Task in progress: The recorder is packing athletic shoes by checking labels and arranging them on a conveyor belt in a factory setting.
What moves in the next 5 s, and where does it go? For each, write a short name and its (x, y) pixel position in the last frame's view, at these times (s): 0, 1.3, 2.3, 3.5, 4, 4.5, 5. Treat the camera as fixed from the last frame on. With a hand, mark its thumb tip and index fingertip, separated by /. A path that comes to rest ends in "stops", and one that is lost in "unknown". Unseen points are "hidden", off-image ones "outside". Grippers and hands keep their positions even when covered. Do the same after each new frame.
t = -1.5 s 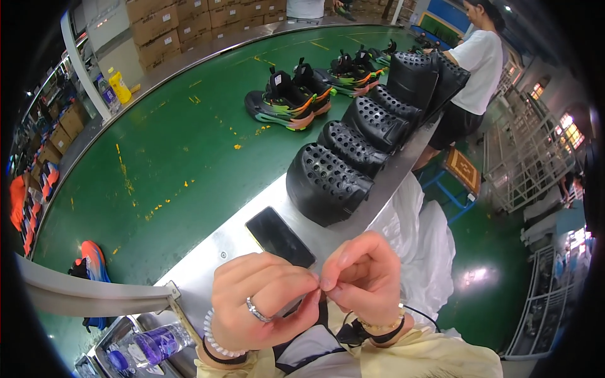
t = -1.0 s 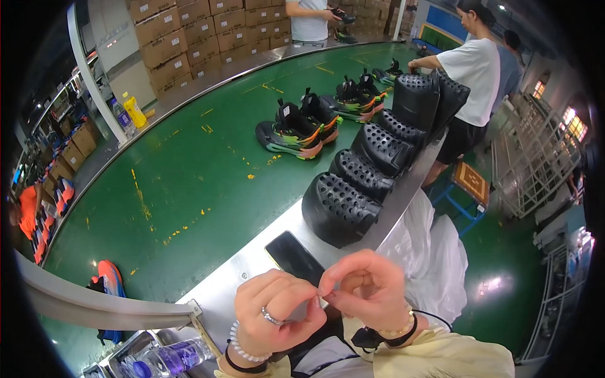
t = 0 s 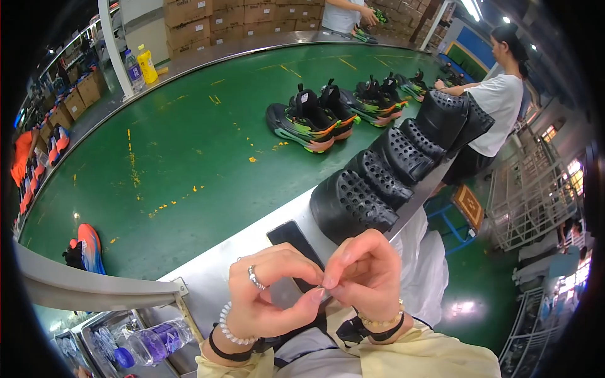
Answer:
left hand: (317, 289)/(314, 279) (318, 252)/(322, 243) (349, 238)/(353, 227) (367, 232)/(356, 223) (377, 223)/(379, 211) (360, 217)/(372, 209) (360, 209)/(365, 202)
right hand: (332, 289)/(343, 259) (335, 253)/(338, 234) (362, 238)/(366, 213) (370, 247)/(372, 226) (390, 218)/(393, 199) (379, 219)/(383, 200) (375, 217)/(384, 198)

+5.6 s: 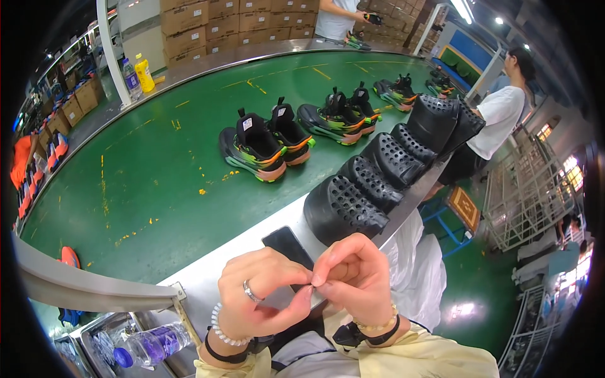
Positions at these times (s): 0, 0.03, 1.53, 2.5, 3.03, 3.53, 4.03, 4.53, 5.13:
black sneaker with green and orange trim: (251, 150) (251, 150) (247, 145) (250, 176) (235, 182) (245, 183) (245, 176) (233, 173) (209, 181)
black sneaker with green and orange trim: (290, 133) (290, 133) (290, 133) (290, 133) (290, 133) (290, 133) (290, 133) (290, 133) (263, 142)
black perforated plastic shoe insert: (372, 182) (372, 182) (372, 182) (372, 182) (372, 182) (372, 182) (387, 172) (383, 174) (385, 131)
left hand: (306, 284)/(305, 279) (306, 283)/(305, 277) (274, 174)/(262, 160) (231, 154)/(225, 170) (234, 165)/(229, 178) (248, 178)/(234, 164) (245, 182)/(229, 171) (236, 180)/(217, 175) (276, 164)/(266, 159)
right hand: (321, 286)/(329, 262) (320, 285)/(328, 261) (375, 221)/(395, 218) (245, 176)/(265, 171) (236, 172)/(242, 177) (355, 186)/(355, 167) (400, 189)/(408, 166) (391, 201)/(405, 177) (403, 164)/(412, 143)

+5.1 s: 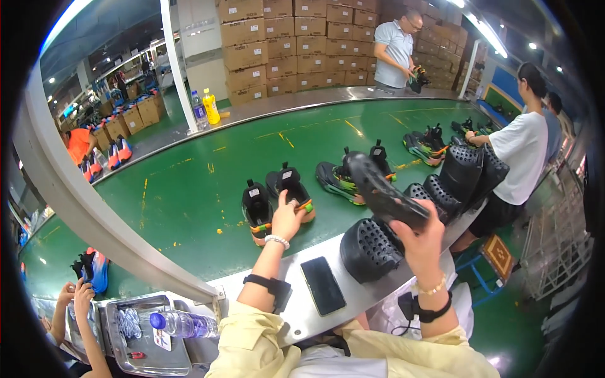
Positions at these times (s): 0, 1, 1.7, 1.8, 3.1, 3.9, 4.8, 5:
black sneaker with green and orange trim: (291, 192) (284, 213) (280, 211) (278, 212) (259, 213) stops
black sneaker with green and orange trim: (338, 181) (338, 181) (338, 181) (338, 181) (325, 192) (307, 210) (299, 208) (302, 212)
left hand: (305, 210)/(298, 205) (302, 239)/(295, 229) (296, 241)/(287, 233) (295, 240)/(287, 233) (340, 210)/(328, 206) (299, 190)/(293, 199) (292, 199)/(290, 199) (303, 211)/(297, 199)
right hand: (390, 223)/(405, 204) (290, 219)/(299, 210) (285, 220)/(289, 217) (284, 220)/(287, 217) (378, 265)/(403, 259) (308, 209)/(325, 201) (298, 221)/(301, 211) (371, 226)/(372, 214)

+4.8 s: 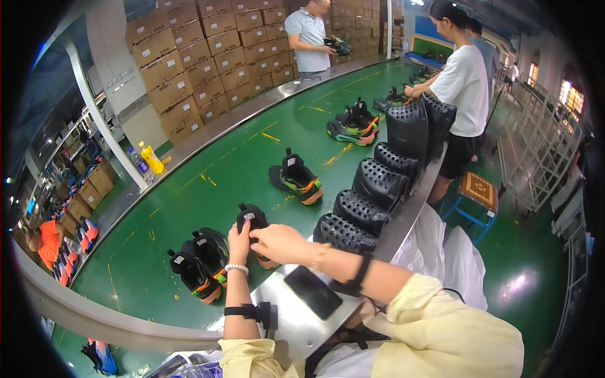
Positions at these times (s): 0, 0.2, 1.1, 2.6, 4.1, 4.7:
black sneaker with green and orange trim: (255, 232) (263, 232) (257, 231) (225, 243) stops
black sneaker with green and orange trim: (296, 179) (296, 179) (296, 179) (265, 225) (255, 230) (256, 235)
black perforated plastic shoe insert: (361, 210) (361, 210) hidden (285, 217) hidden hidden
left hand: (249, 223)/(247, 223) (264, 231)/(254, 221) (248, 238)/(240, 233) (283, 247)/(274, 237) (275, 256)/(267, 249) (263, 238)/(236, 228)
right hand: (258, 246)/(258, 234) (329, 225)/(327, 212) unknown

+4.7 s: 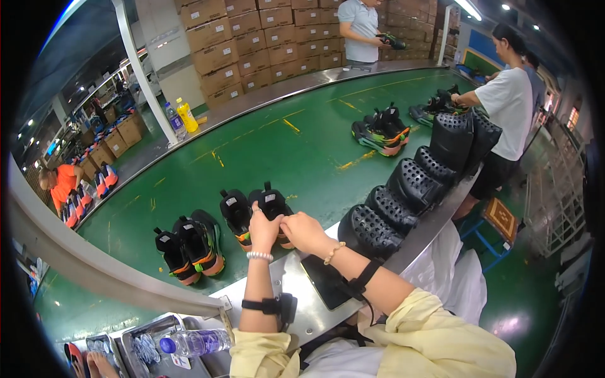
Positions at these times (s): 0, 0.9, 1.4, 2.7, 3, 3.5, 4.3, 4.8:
black sneaker with green and orange trim: (275, 212) (271, 204) (239, 227) stops
left hand: (281, 216)/(256, 201) (268, 215)/(257, 207) (255, 220)/(287, 226) (349, 293)/(341, 286) (350, 295)/(343, 284) (349, 299)/(315, 303) (359, 292)/(340, 313) (359, 278)/(343, 301)
right hand: (282, 227)/(287, 228) (279, 236)/(277, 228) (472, 345)/outside (410, 245)/(362, 264) (412, 244)/(366, 264) (353, 282)/(366, 243) (353, 285)/(376, 257) (353, 280)/(375, 255)

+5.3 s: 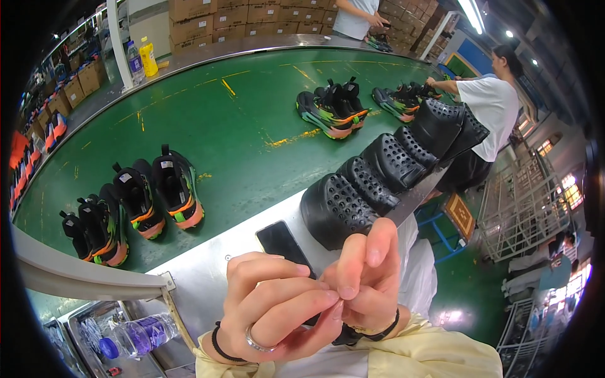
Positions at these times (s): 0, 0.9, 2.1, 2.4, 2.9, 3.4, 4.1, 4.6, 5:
left hand: (331, 298)/(332, 291) (311, 288)/(319, 281) (317, 278)/(313, 267) (308, 274)/(309, 267) (304, 263)/(312, 262) (294, 257)/(300, 251) (315, 260)/(314, 250) (312, 261)/(311, 252) (305, 253)/(314, 246)
right hand: (339, 294)/(375, 254) (335, 285)/(365, 250) (329, 278)/(351, 244) (329, 277)/(351, 244) (313, 270)/(320, 253) (313, 260)/(325, 248) (326, 261)/(349, 237) (326, 262)/(344, 240) (315, 259)/(327, 242)

